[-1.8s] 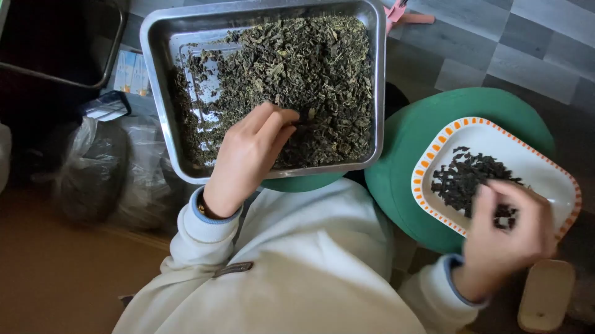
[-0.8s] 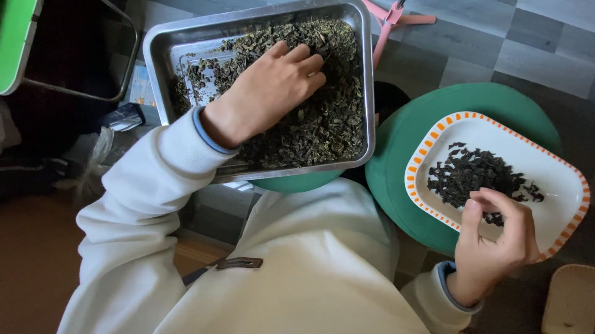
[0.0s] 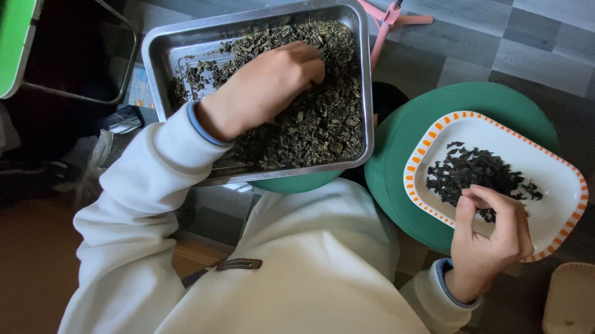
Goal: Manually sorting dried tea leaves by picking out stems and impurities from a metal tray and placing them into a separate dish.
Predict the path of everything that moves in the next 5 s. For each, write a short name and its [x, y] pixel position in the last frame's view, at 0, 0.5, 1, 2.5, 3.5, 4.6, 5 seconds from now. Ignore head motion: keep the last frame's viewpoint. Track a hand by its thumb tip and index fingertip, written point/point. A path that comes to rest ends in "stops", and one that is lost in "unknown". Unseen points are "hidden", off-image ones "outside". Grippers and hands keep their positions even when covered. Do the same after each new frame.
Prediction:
dried tea leaf with pale stem: hidden [296, 92] [285, 118] [293, 127] hidden hidden hidden
left hand: [308, 77]/[315, 85] [289, 95]/[291, 81] [277, 122]/[276, 109] [291, 133]/[288, 129] [227, 111]/[222, 110] [241, 119]/[237, 119] [247, 121]/[245, 122]
right hand: [476, 189]/[474, 189] [404, 164]/[406, 159] [292, 155]/[298, 122] [309, 153]/[308, 122] [282, 128]/[288, 116] [289, 127]/[294, 121] [289, 127]/[294, 122]

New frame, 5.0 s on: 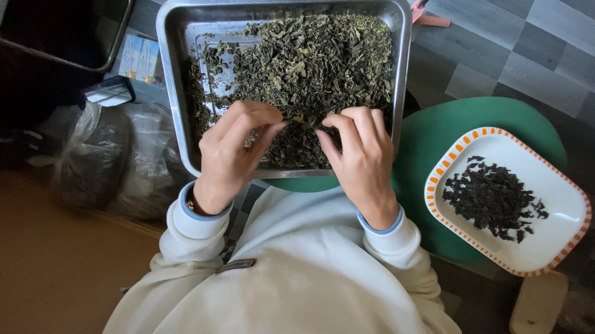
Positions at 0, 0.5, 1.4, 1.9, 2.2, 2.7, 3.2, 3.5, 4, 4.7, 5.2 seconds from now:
left hand: [284, 119]/[282, 121] [327, 142]/[324, 140] [358, 163]/[354, 157] [376, 218]/[375, 210] [328, 160]/[311, 158] [310, 126]/[303, 89] [314, 133]/[315, 114] [318, 141]/[319, 130] [324, 109]/[321, 44] [341, 45]/[332, 45] [332, 50]/[329, 34]
right hand: [320, 127]/[327, 123] [335, 145]/[343, 136] [357, 137]/[344, 138] [495, 176]/[476, 211] [586, 216]/[545, 233] [565, 201]/[507, 194] [511, 200]/[510, 204] [474, 211]/[473, 210] [490, 206]/[487, 203] [486, 202]/[485, 198] [485, 199]/[484, 196]

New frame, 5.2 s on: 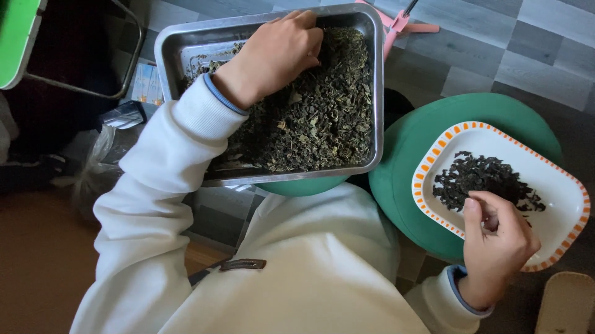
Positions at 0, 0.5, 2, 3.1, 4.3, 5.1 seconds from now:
left hand: [316, 65]/[311, 51] [322, 50]/[314, 46] [300, 62]/[299, 52] [371, 207]/[361, 203] [249, 146]/[230, 139] [256, 135]/[249, 126]
right hand: [476, 198]/[474, 194] [476, 200]/[474, 196] [475, 205]/[471, 202] [378, 176]/[334, 165] [497, 180]/[492, 184] [464, 182]/[460, 180]

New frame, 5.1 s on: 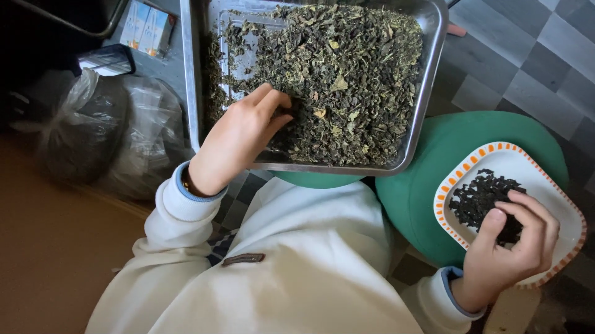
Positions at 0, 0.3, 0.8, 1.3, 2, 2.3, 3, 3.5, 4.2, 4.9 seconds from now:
dark twisted tea leaf piece: hidden [319, 112] [358, 137] [354, 143] hidden hidden hidden hidden hidden hidden
left hand: [289, 118]/[284, 106] [312, 120]/[309, 106] [353, 137]/[361, 130] [361, 138]/[367, 135] [362, 148]/[366, 143] [382, 172]/[385, 160] [362, 206]/[347, 192] [230, 57]/[224, 27] [228, 45]/[228, 26] [248, 50]/[241, 34]
right hand: [507, 205]/[500, 202] [445, 226]/[435, 201] [365, 134]/[366, 129] [364, 138]/[356, 137] [392, 154]/[354, 120] [379, 144]/[354, 136] [561, 218]/[519, 237] [539, 204]/[513, 211] [529, 197]/[512, 193] [519, 198]/[509, 193]

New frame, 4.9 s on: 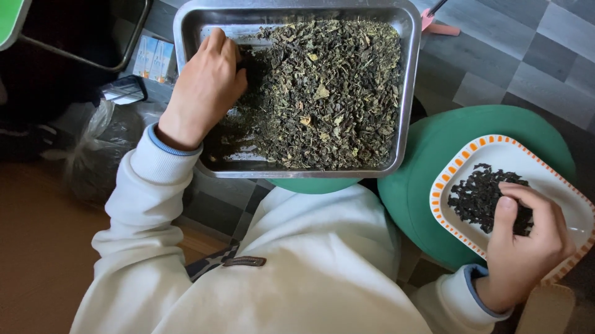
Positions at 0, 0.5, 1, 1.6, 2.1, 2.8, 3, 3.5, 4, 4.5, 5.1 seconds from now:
left hand: [239, 71]/[232, 58] [242, 69]/[236, 60] [330, 171]/[327, 168] [285, 114]/[287, 116] [256, 70]/[256, 58] [230, 81]/[258, 60] [229, 97]/[267, 77] [316, 163]/[321, 163] [353, 195]/[358, 188] [355, 198]/[359, 195] [231, 79]/[244, 66]
right hand: [515, 192]/[506, 189] [507, 195]/[494, 191] [368, 187]/[351, 141] [468, 184]/[461, 204] [545, 200]/[538, 195] [530, 202]/[516, 199] [477, 210]/[465, 210] [381, 205]/[374, 189] [365, 195]/[358, 180] [360, 188]/[363, 183] [549, 210]/[536, 202]

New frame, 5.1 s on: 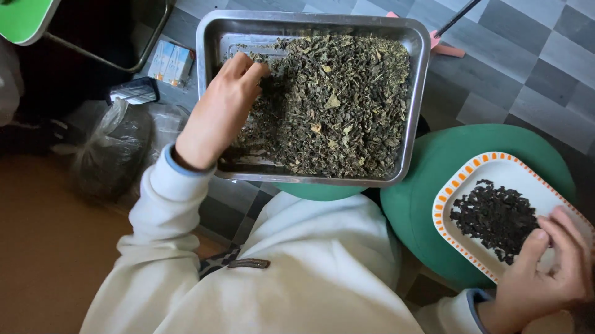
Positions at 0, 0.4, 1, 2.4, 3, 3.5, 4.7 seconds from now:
dark tea leaf with short stem: hidden hidden [284, 99] [323, 141] [326, 143] [318, 137] hidden
left hand: [250, 86]/[265, 74] [243, 88]/[275, 75] [280, 102]/[281, 93] [325, 144]/[327, 134] [322, 146]/[328, 136] [313, 140]/[319, 130] [333, 159]/[330, 152]
right hand: [552, 227]/[540, 219] [526, 219]/[519, 211] [434, 218]/[439, 193] [335, 138]/[332, 140] [336, 139]/[335, 142] [340, 140]/[339, 141] [338, 145]/[317, 142]

